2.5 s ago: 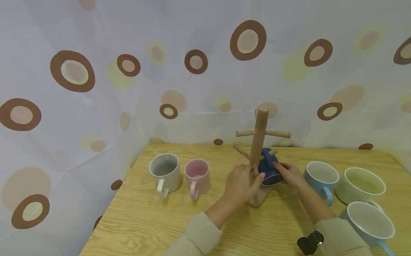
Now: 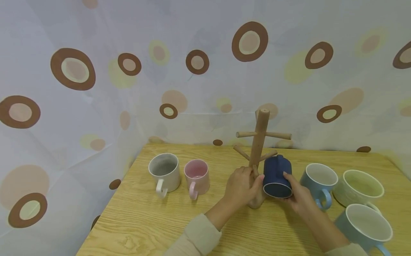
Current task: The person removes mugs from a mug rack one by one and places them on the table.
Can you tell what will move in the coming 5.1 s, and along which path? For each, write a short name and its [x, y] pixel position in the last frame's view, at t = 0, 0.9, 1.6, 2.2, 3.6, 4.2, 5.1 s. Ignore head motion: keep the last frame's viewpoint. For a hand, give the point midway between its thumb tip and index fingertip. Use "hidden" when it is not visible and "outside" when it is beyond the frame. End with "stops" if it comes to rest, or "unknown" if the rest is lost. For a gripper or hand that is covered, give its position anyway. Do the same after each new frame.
dark blue mug: [277, 178] [280, 191] [280, 201] [276, 206] [245, 205] [229, 207] [202, 208]
left hand: [261, 174] [275, 183] [279, 185] [276, 194] [250, 208] [233, 211] [205, 214]
right hand: [285, 173] [289, 188] [287, 199] [283, 203] [287, 174] [290, 145] [289, 138]

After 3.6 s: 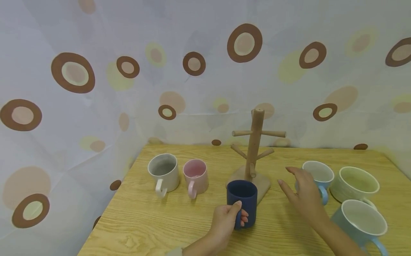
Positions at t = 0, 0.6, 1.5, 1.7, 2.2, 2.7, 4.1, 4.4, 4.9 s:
dark blue mug: [242, 203] [227, 205] [200, 206] [196, 206] [189, 207] [181, 207] [176, 207] stops
left hand: [248, 206] [231, 209] [203, 212] [199, 213] [191, 214] [184, 213] [179, 215] stops
right hand: [283, 172] [284, 142] [283, 136] stops

